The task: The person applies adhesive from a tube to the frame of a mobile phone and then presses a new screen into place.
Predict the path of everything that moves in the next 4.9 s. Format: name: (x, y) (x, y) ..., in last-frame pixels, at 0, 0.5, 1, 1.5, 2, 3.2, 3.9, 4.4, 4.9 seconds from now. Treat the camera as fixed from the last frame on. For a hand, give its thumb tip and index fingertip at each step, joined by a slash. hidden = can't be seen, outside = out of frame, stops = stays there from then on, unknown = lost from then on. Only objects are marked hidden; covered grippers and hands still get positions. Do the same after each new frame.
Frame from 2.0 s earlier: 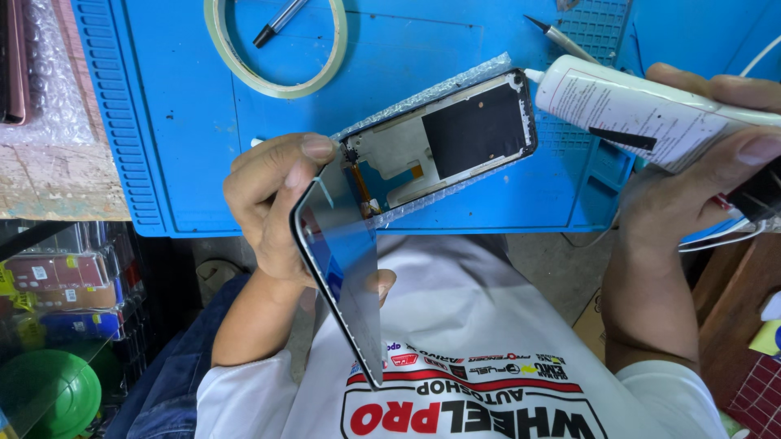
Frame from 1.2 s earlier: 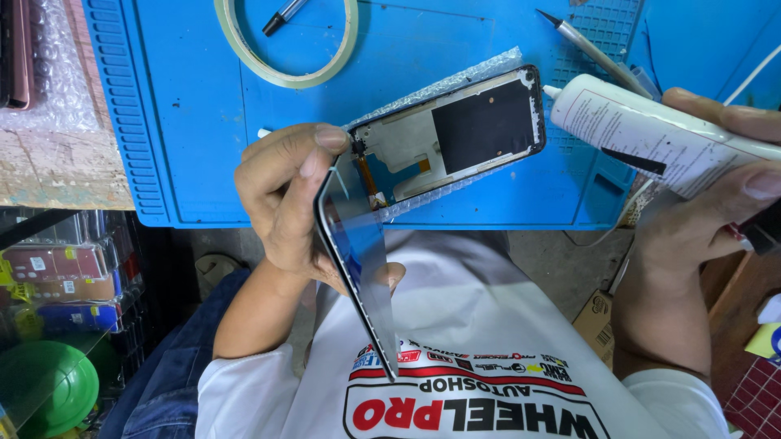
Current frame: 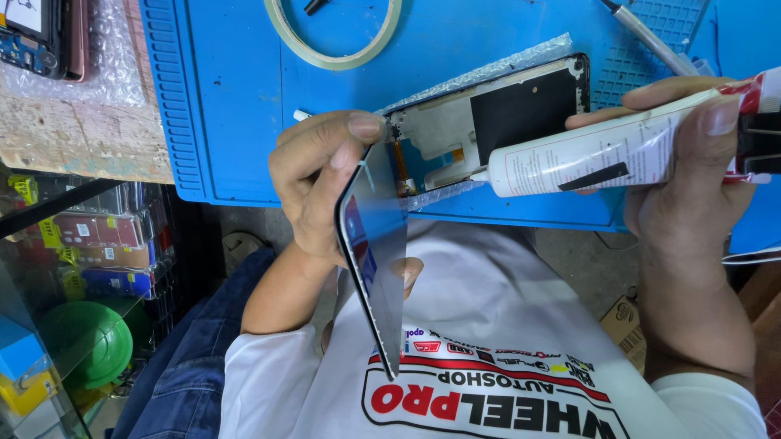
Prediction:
white and red adhesive tube: (620, 150) (622, 150) (624, 152) (634, 149) (644, 150) (698, 142) (734, 134) (762, 127) (759, 130)
replacement phone screen: (375, 248) (376, 246) (375, 249) (378, 245) (371, 246) (370, 238) (359, 233) (357, 226) (360, 219)
small red and blue film tab: (359, 240) (359, 237) (359, 238) (359, 238) (350, 245) (341, 240) (318, 255) (318, 247) (324, 233)
left hand: (433, 270)/(353, 154) (432, 264)/(354, 155) (431, 266)/(354, 151) (423, 252)/(359, 153) (380, 190)/(356, 155) (427, 270)/(356, 141) (437, 250)/(357, 125) (444, 237)/(356, 132) (445, 230)/(358, 124)
right hand: (711, 136)/(639, 131) (715, 137)/(640, 129) (716, 141)/(646, 127) (732, 126)/(661, 125) (744, 137)/(688, 120) outside/(718, 110) outside/(757, 117) outside outside

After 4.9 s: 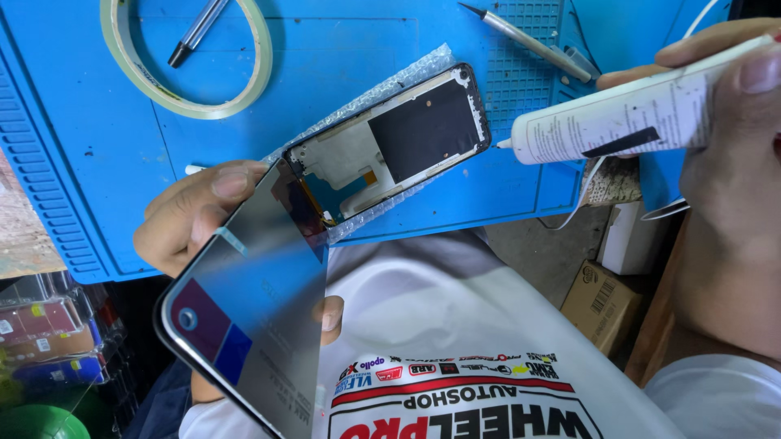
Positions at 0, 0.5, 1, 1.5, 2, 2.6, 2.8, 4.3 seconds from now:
white and red adhesive tube: (647, 113) (640, 114) (639, 109) (638, 111) (640, 109) (637, 101) (638, 100) hidden
replacement phone screen: (254, 299) (254, 294) (254, 296) (255, 297) (258, 296) (255, 298) (257, 297) (279, 285)
small red and blue film tab: (211, 328) (210, 324) (210, 323) (213, 321) (216, 321) (212, 321) (212, 319) (204, 286)
translucent red backing film: (299, 207) (300, 206) (301, 206) (301, 209) (304, 208) (302, 210) (303, 209) (329, 216)
left hand: (355, 284)/(232, 195) (357, 284)/(239, 194) (355, 283)/(239, 197) (353, 291)/(222, 197) (353, 292)/(221, 206) (352, 294)/(225, 203) (352, 297)/(222, 202) (364, 302)/(242, 189)
right hand: (766, 105)/(685, 87) (752, 99)/(670, 85) (750, 107)/(676, 87) (753, 105)/(679, 85) (758, 106)/(674, 86) (758, 109)/(671, 80) (758, 115)/(673, 81) unknown

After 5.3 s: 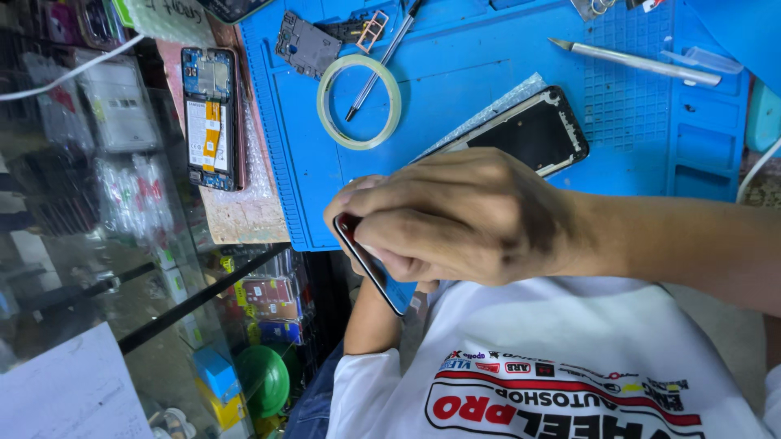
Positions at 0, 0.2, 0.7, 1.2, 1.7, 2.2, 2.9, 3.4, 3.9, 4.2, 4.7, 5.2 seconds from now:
replacement phone screen: (381, 271) (374, 263) (368, 254) (382, 246) (387, 251) (396, 253) (394, 254) (390, 256) (388, 239) (470, 176) (454, 191) (450, 182)
small red and blue film tab: (350, 228) (342, 214) (338, 150) (406, 35) (406, 35) (406, 35) (406, 35) (406, 35) (406, 35) hidden hidden hidden
translucent red backing film: hidden hidden hidden (417, 205) (414, 207) (408, 202) (416, 203) (422, 171) hidden hidden hidden hidden
left hand: (408, 243)/(371, 200) (417, 238)/(376, 196) (389, 206)/(360, 183) (443, 260)/(364, 180) (447, 269)/(365, 188) (394, 252)/(375, 188) (452, 273)/(368, 196) (449, 275)/(372, 197) (440, 256)/(351, 200) (473, 226)/(429, 168) (442, 232)/(402, 172) (385, 205)/(375, 180)
right hand: (380, 250)/(378, 230) (378, 241)/(374, 218) (374, 147)/(387, 143) (415, 167)/(405, 146) (408, 191)/(401, 178) (411, 199)/(412, 182) (441, 205)/(442, 183) (437, 154)/(441, 140) unknown

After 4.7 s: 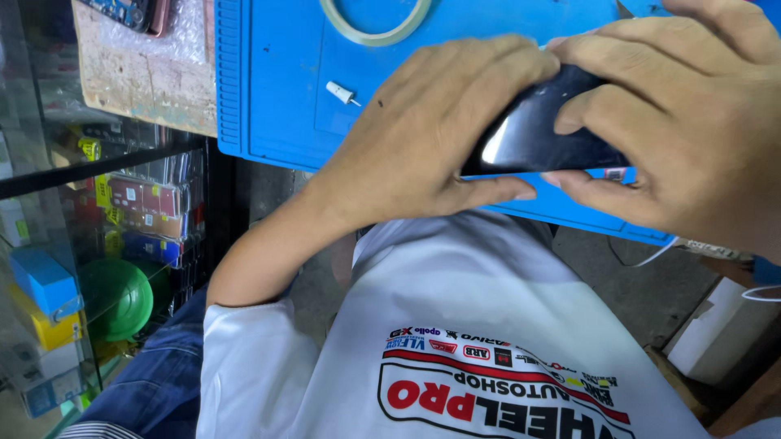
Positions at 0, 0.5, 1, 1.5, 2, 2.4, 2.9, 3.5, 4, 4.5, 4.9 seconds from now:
replacement phone screen: (555, 124) (523, 118) (522, 115) (518, 116) (518, 117) (514, 117) (509, 117) (507, 115) (496, 118) (502, 130) (532, 96)
phone frame body: (555, 129) (555, 129) (555, 129) (555, 129) (555, 129) (555, 129) (555, 129) (555, 129) (512, 119) (507, 129) (524, 100)
left hand: (511, 172)/(524, 71) (426, 121)/(428, 83) (428, 127)/(427, 89) (427, 127)/(423, 87) (427, 128)/(405, 85) (424, 129)/(404, 91) (423, 133)/(410, 91) (418, 133)/(405, 98) (421, 140)/(417, 82) (435, 158)/(429, 104) (435, 146)/(423, 83)
right hand: (560, 167)/(580, 119) (570, 175)/(546, 106) (578, 162)/(539, 103) (571, 166)/(539, 110) (569, 172)/(538, 115) (560, 170)/(534, 118) (551, 173)/(530, 117) (544, 168)/(524, 112) (526, 160)/(519, 76) (536, 158)/(543, 83) (732, 167)/(773, 120)

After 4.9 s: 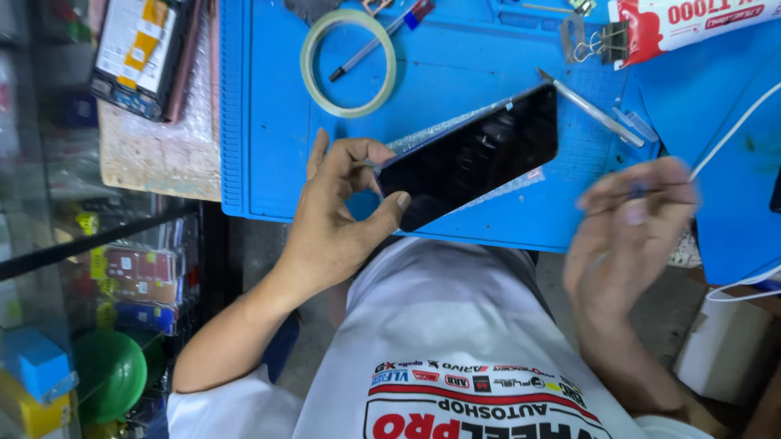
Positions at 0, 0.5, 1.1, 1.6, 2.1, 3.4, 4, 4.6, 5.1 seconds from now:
replacement phone screen: (470, 159) (556, 86) (457, 203) (481, 198) (491, 197) (517, 112) (504, 133) (493, 150) (481, 155)
phone frame body: (470, 159) (555, 85) (457, 203) (481, 193) (490, 196) (517, 112) (503, 133) (493, 149) (480, 155)
left hand: (401, 203)/(385, 157) (483, 199)/(441, 173) (455, 178)/(456, 156) (444, 197)/(433, 168) (442, 198)/(429, 175) (507, 185)/(492, 141) (495, 176)/(481, 159) (476, 159)/(471, 146) (437, 187)/(434, 135)
right hand: (626, 198)/(649, 160) (535, 144)/(522, 124) (462, 235)/(463, 210) (503, 229)/(518, 207) (536, 227)/(545, 194) (526, 150)/(534, 123) (521, 126)/(513, 113) (507, 178)/(506, 132) (676, 63)/(695, 35)

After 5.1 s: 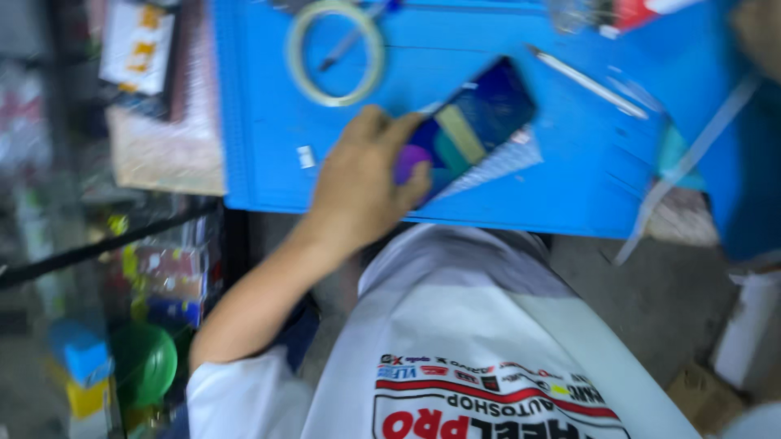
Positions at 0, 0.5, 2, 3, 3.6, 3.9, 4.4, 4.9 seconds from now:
white and red adhesive tube: (647, 9) (620, 17) (526, 81) outside hidden hidden hidden hidden
replacement phone screen: (464, 132) (457, 141) (457, 141) (447, 124) stops
phone frame body: (464, 132) (457, 141) (457, 141) (447, 124) stops
roll of clear tape: (336, 54) (336, 54) (336, 54) (336, 54) (336, 54) (375, 156) (429, 293) (430, 308)
small white tube cap: (305, 157) (320, 160) (441, 57) hidden hidden hidden hidden hidden
left hand: (421, 167)/(416, 114) (326, 164)/(308, 137) (446, 70)/(453, 48) (420, 208)/(409, 138) (381, 132)/(359, 85) (325, 113)/(315, 99) (393, 329)/(408, 311) (389, 332)/(407, 317)
right hand: (679, 32)/(697, 1) (605, 30)/outside (496, 101)/(514, 48) (560, 34)/outside (513, 187)/(512, 151) (531, 201)/(542, 177) (463, 326)/(469, 268) (486, 307)/(482, 289)

